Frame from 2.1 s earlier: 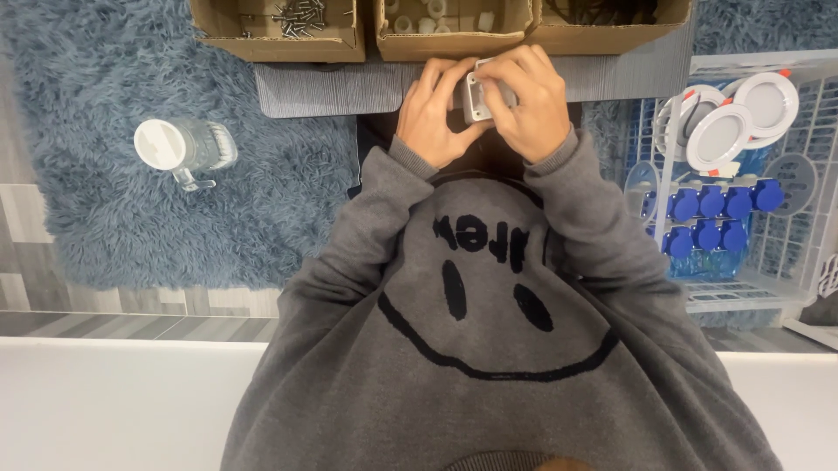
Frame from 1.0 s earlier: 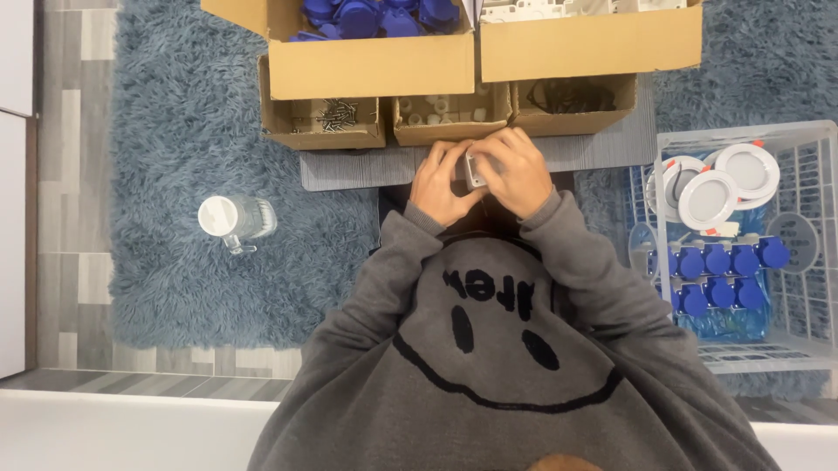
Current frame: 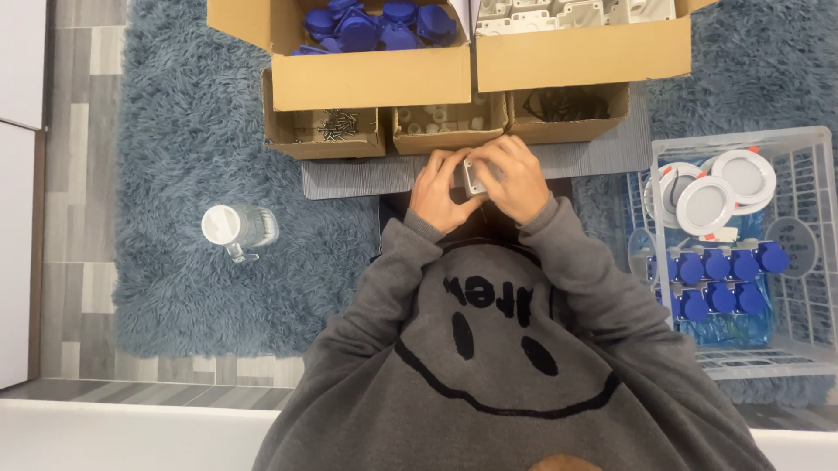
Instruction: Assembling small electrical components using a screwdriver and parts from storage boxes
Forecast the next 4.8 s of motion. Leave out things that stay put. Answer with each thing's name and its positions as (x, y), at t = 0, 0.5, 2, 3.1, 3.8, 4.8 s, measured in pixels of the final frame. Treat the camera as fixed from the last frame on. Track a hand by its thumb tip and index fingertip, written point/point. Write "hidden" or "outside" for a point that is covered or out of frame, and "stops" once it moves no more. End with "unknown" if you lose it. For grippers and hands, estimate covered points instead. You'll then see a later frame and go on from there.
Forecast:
white plastic socket housing: (475, 177) (479, 176) (488, 203) (474, 196) stops
left hand: (487, 198)/(470, 151) (488, 199)/(470, 151) (487, 240)/(478, 167) (478, 210)/(472, 167) (485, 221)/(464, 156) (486, 231)/(464, 156)
right hand: (476, 159)/(471, 158) (478, 161)/(473, 160) (495, 227)/(499, 176) (484, 223)/(480, 172) (481, 218)/(487, 157) (492, 207)/(493, 162)

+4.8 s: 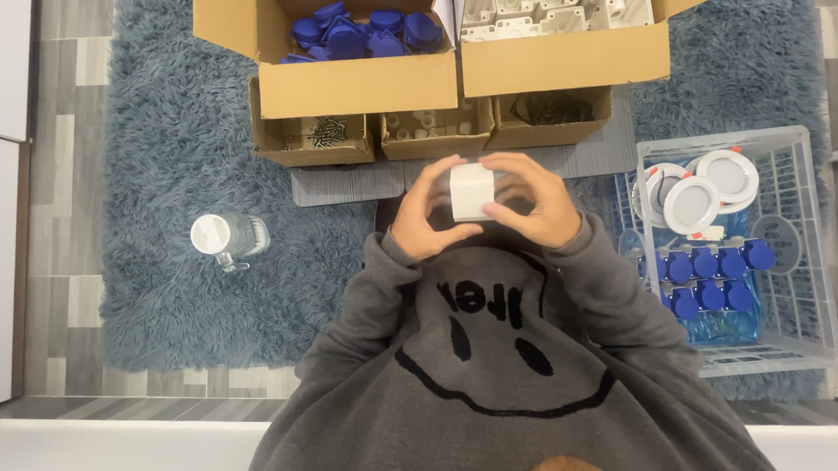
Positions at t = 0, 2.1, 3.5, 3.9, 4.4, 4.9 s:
white socket with blue cap: (738, 294) hidden (766, 268) (482, 208) (455, 200) (454, 197)
left hand: (480, 231)/(456, 157) (479, 201)/(473, 181) (471, 215)/(464, 195) (468, 216)/(471, 183) (448, 198)/(452, 182) (453, 194)/(449, 183)

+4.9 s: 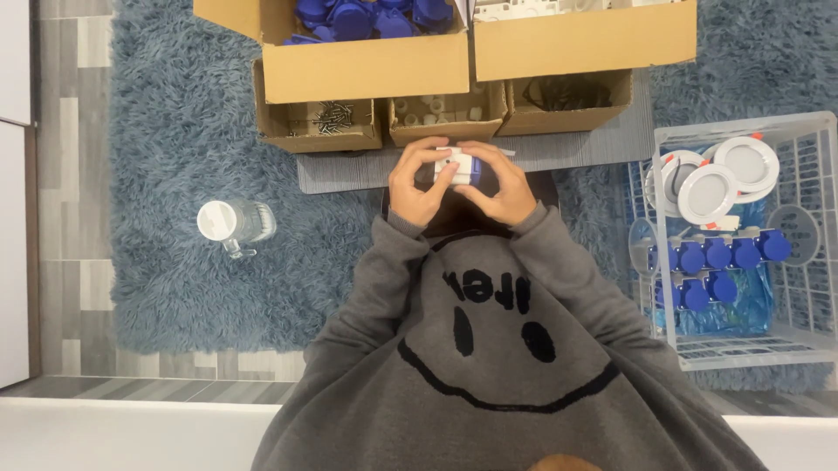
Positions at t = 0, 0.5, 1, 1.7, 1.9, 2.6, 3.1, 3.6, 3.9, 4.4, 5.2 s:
left hand: (456, 165)/(452, 153) (451, 167)/(456, 154) (463, 170)/(449, 150) (460, 171)/(457, 153) (452, 170)/(457, 155) (461, 157)/(453, 147) (458, 158)/(462, 151) (467, 174)/(462, 162) stops
right hand: (456, 186)/(463, 149) (455, 186)/(464, 150) (455, 186)/(464, 150) (455, 188)/(465, 151) (454, 188)/(465, 151) (454, 188)/(464, 153) (455, 187)/(465, 152) (474, 225)/(473, 219) (472, 221)/(465, 220) (466, 210)/(463, 211) (469, 207)/(462, 206)

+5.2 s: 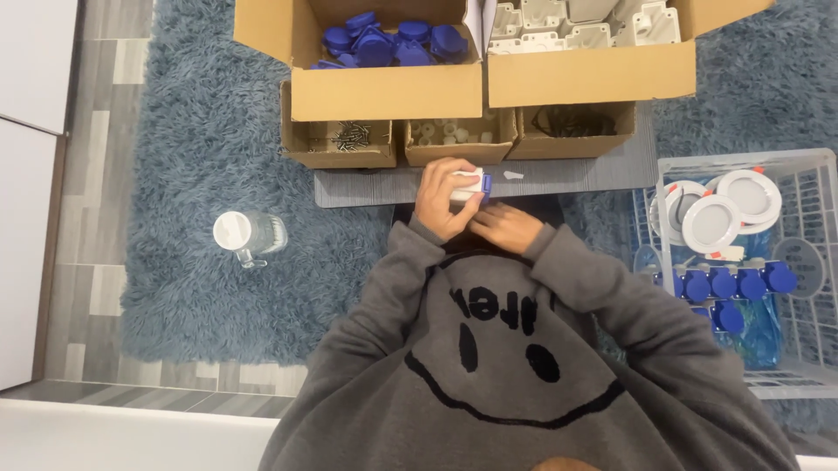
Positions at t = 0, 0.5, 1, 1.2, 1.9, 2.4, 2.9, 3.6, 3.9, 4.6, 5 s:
orange-handled screwdriver: hidden hidden (533, 250) (533, 257) (528, 258) (602, 216) (591, 208) (589, 208) (589, 209) (586, 210) (582, 217)
right hand: (480, 224)/(473, 223) (480, 219)/(474, 218) (549, 230)/(546, 217) (531, 232)/(530, 227) (542, 275)/(535, 249) (647, 223)/(644, 210) (640, 210)/(638, 202) (636, 208)/(634, 204) (637, 208)/(635, 203) (629, 208)/(626, 202) (618, 213)/(609, 211)

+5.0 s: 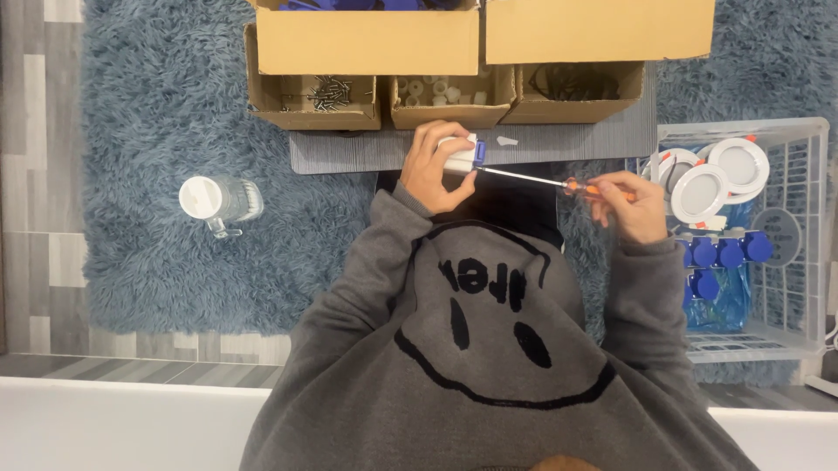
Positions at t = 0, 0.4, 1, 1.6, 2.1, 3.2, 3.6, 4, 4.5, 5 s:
right hand: (607, 183)/(598, 181) (608, 182)/(590, 179) (614, 175)/(593, 173) (615, 174)/(596, 169) (610, 174)/(593, 172) (617, 173)/(601, 168) (613, 182)/(600, 173) (603, 193)/(611, 175) (604, 188)/(604, 179) (608, 201)/(620, 198)

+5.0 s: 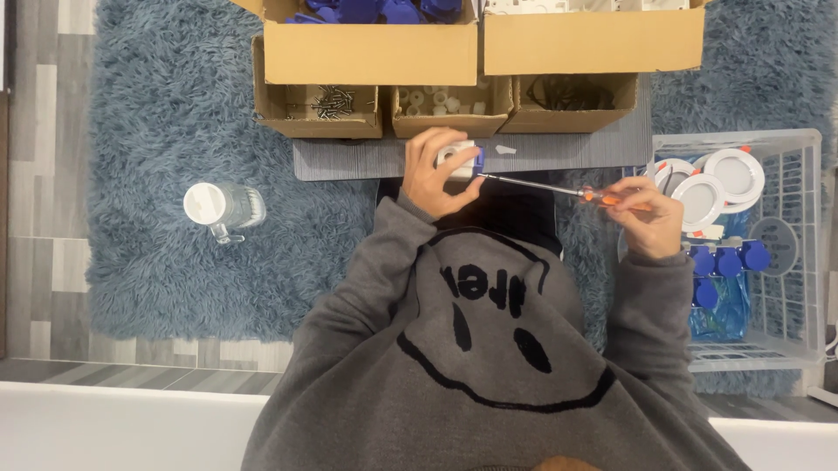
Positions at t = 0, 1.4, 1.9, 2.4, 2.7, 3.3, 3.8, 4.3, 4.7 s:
white socket with blue cap: (461, 161) (468, 165) (460, 184) (460, 166) (459, 163) (463, 166) stops
orange-handled screwdriver: (585, 195) (602, 182) (522, 184) (456, 164) (484, 178) (575, 181) (576, 183) (615, 184) (599, 194)
left hand: (483, 174)/(482, 150) (479, 183)/(483, 155) (479, 201)/(486, 195) (476, 209)/(488, 204) (475, 200)/(486, 196) (440, 187)/(417, 141) (393, 142)/(396, 132) (407, 146)/(411, 132) (490, 190)/(487, 169)
right hand: (607, 210)/(619, 207) (637, 202)/(647, 184) (548, 194)/(561, 181) (463, 185)/(461, 169) (503, 191)/(504, 176) (629, 190)/(640, 176) (633, 191)/(642, 178) (667, 196)/(676, 185) (645, 199)/(650, 189)

